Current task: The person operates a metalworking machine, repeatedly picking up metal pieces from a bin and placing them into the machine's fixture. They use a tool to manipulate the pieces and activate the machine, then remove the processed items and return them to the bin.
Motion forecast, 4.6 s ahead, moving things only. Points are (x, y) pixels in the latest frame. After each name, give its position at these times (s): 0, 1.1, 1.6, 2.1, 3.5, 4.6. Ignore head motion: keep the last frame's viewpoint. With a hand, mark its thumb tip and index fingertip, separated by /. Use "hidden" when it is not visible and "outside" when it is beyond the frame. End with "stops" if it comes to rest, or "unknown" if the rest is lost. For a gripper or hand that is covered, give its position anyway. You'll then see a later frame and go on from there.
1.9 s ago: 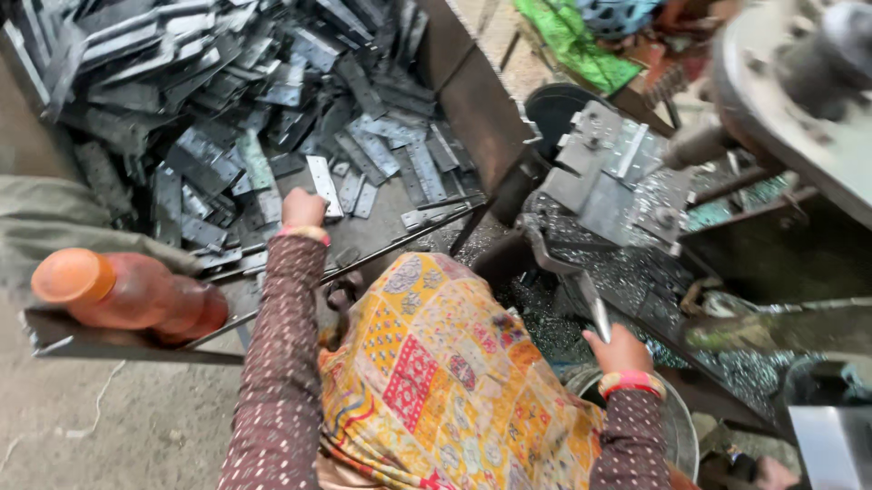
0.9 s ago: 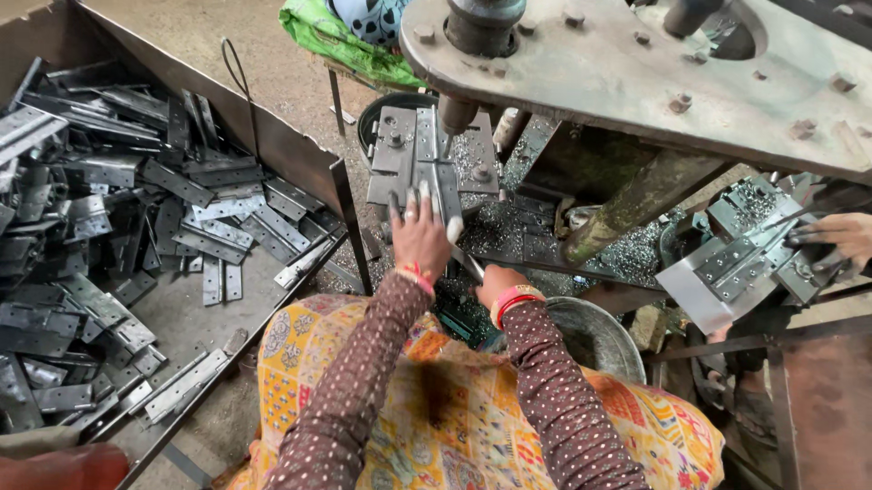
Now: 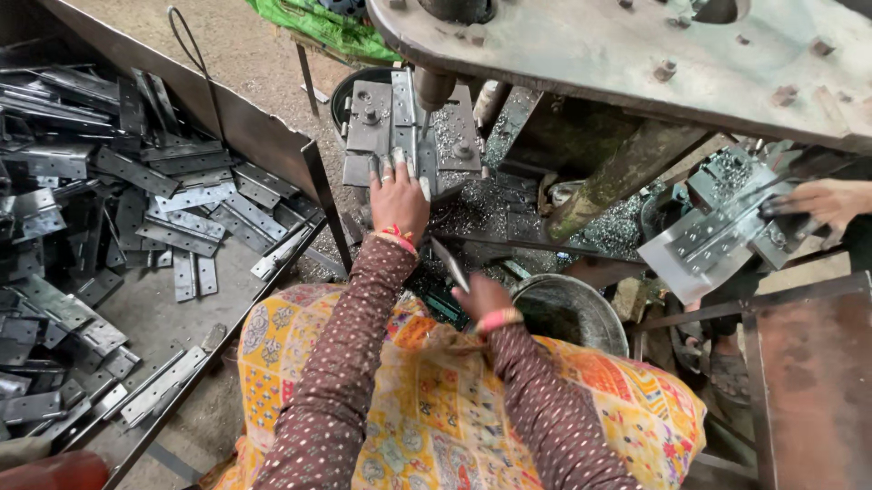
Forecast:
steel hinge: (413, 154) (413, 127) (410, 125) (410, 116) (412, 153) (414, 142)
metal machine lever handle: (451, 265) (452, 244) (452, 247) (455, 252) (449, 245) (452, 254)
left hand: (415, 193)/(408, 189) (413, 170)/(409, 167) (410, 169)/(406, 174) (404, 161)/(401, 168) (424, 191)/(412, 192) (413, 186)/(408, 181)
right hand: (454, 290)/(471, 290) (462, 271)/(478, 272) (460, 275)/(477, 268) (455, 272)/(479, 275) (457, 245)/(481, 246) (463, 284)/(476, 277)

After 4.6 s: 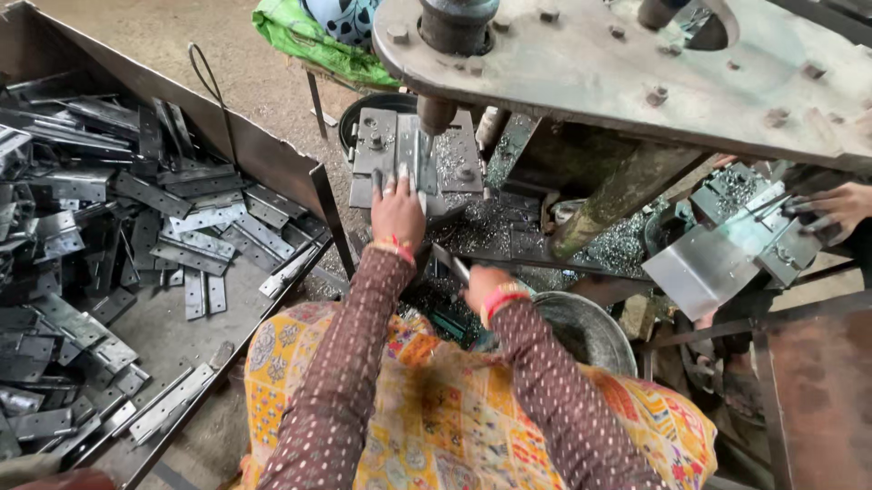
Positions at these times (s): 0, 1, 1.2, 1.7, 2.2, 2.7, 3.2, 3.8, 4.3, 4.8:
steel hinge: (416, 155) (409, 127) (420, 125) (420, 125) (420, 125) (420, 125) (420, 125) (420, 125) (420, 125) hidden
steel hinge: (63, 320) (63, 320) (63, 320) (69, 320) (75, 336) (342, 204) (423, 196) (427, 174) (425, 167) (424, 145)
metal machine lever handle: (454, 265) (457, 280) (469, 259) (468, 259) (469, 262) (469, 267) (464, 262) (465, 266) (463, 280) (466, 283)
left hand: (414, 198)/(410, 193) (405, 175)/(400, 174) (341, 210)/(337, 202) (106, 327)/(79, 322) (107, 345)/(85, 338) (329, 233)/(322, 194) (430, 221)/(408, 194) (428, 197)/(422, 193) (425, 205)/(420, 201) (424, 190)/(418, 186)
right hand: (464, 294)/(478, 287) (459, 299)/(475, 301) (469, 284)/(490, 277) (470, 282)/(494, 280) (469, 284)/(490, 278) (473, 292)/(492, 285) (471, 290)/(488, 281) (472, 290)/(488, 286) (468, 309)/(484, 309) (470, 308)/(487, 307)

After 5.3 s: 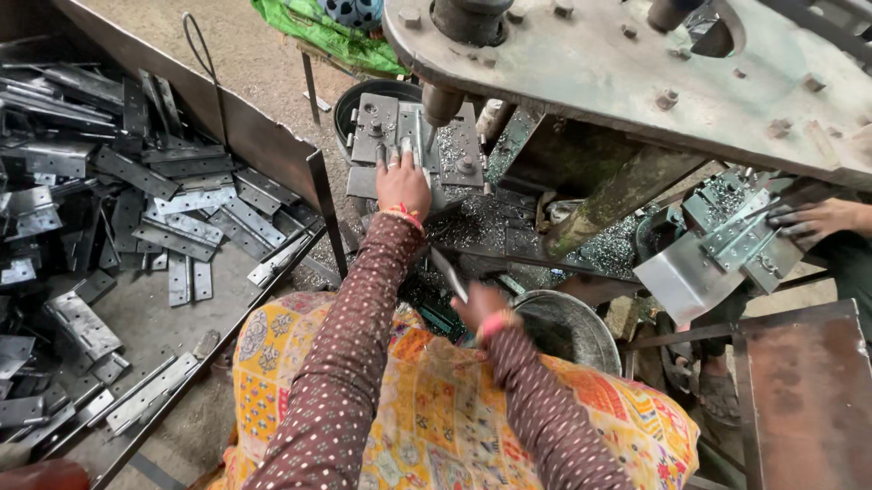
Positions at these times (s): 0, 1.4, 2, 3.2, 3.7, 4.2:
steel hinge: (416, 136) (435, 206) (418, 178) (421, 150) (418, 140) (417, 149)
metal machine lever handle: (451, 276) (466, 261) (467, 261) (455, 278) (450, 281) (449, 301)
left hand: (419, 174)/(414, 169) (426, 221)/(425, 211) (416, 208)/(408, 183) (414, 203)/(410, 198) (414, 190)/(411, 194) (411, 187)/(406, 183)
right hand: (454, 303)/(471, 303) (479, 237)/(495, 242) (468, 246)/(485, 256) (458, 303)/(474, 300) (453, 304)/(467, 305) (450, 322)/(460, 321)

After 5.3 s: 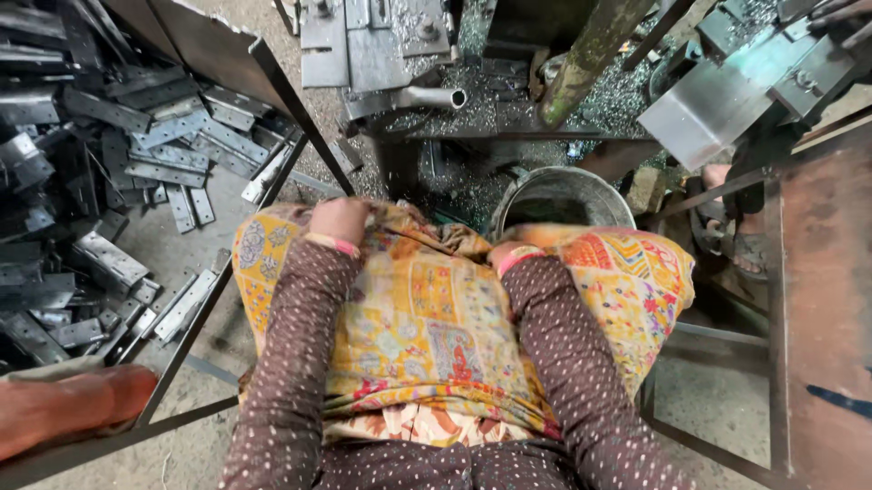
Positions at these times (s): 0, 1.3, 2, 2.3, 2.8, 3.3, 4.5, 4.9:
left hand: (358, 210)/(362, 209) (270, 234)/(290, 234) (277, 237)/(295, 234) (286, 231)/(309, 230) (272, 219)/(281, 217) (275, 216)/(277, 208) (129, 378)/(101, 341) (160, 390)/(153, 351)
right hand: (500, 253)/(501, 249) (460, 218)/(463, 220) (409, 222)/(399, 207) (428, 223)/(423, 201) (491, 226)/(503, 206) (625, 277)/(651, 250) (706, 230)/(708, 234) (669, 264)/(678, 265)

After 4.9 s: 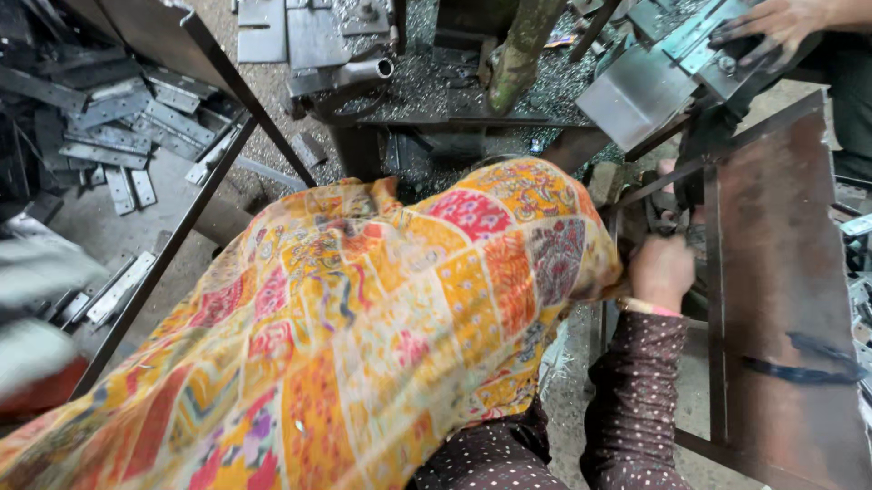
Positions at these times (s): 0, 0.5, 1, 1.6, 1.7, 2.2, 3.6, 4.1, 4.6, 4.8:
steel hinge: (177, 132) (177, 132) (177, 132) (177, 132) (177, 132) (177, 132) (193, 141) (148, 132) (277, 59) (302, 75)
metal machine lever handle: (364, 72) (364, 72) (364, 72) (364, 72) (364, 72) (364, 72) (367, 99) (365, 108) (378, 127) (383, 136)
left hand: (113, 362)/(104, 323) (163, 287)/(175, 250) (162, 329)/(180, 296) (236, 314)/(257, 287) (269, 296)/(283, 271) (286, 287)/(289, 262) (220, 156)/(176, 143) (177, 142)/(130, 134) (281, 75)/(262, 46) (331, 98)/(307, 74)
right hand: (641, 244)/(650, 245) (531, 189)/(528, 175) (538, 253)/(541, 240) (539, 294)/(541, 280) (542, 297)/(544, 281) (607, 293)/(612, 265) (400, 114)/(400, 100) (388, 124)/(392, 106) (396, 147)/(399, 123) (402, 165)/(414, 145)

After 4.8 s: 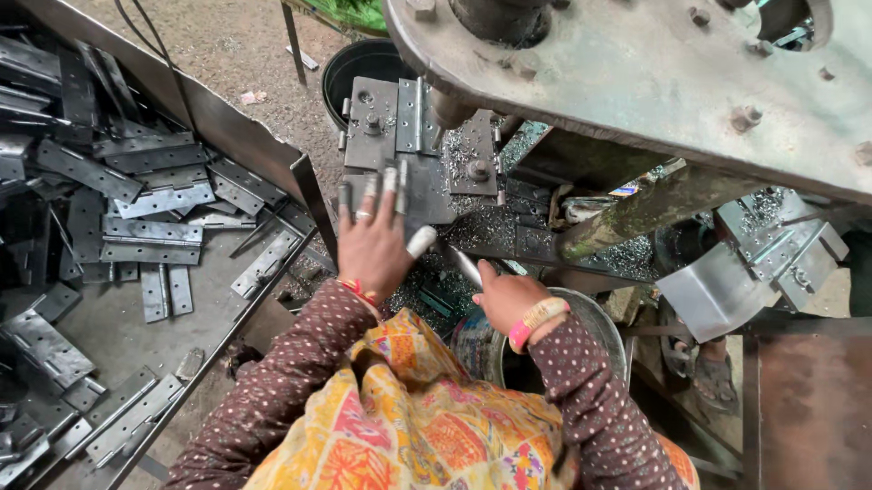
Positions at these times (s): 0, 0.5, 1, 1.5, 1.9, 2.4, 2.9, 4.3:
steel hinge: (396, 193) (423, 169) (422, 155) (424, 138) (428, 128) (426, 116) (430, 171) (406, 178)
metal machine lever handle: (465, 267) (457, 297) (468, 273) (464, 280) (457, 297) (459, 295) (467, 263) (470, 277)
left hand: (425, 226)/(399, 189) (424, 210)/(412, 188) (419, 201)/(410, 185) (417, 198)/(413, 189) (421, 194)/(417, 184) (413, 166)/(407, 167) (431, 225)/(422, 211) (386, 198)/(380, 170)
right hand: (477, 297)/(489, 274) (460, 320)/(478, 314) (470, 301)/(491, 292) (469, 311)/(488, 303) (463, 323)/(480, 318) (463, 321)/(478, 312) (478, 261)/(499, 249) (482, 268)/(500, 252)

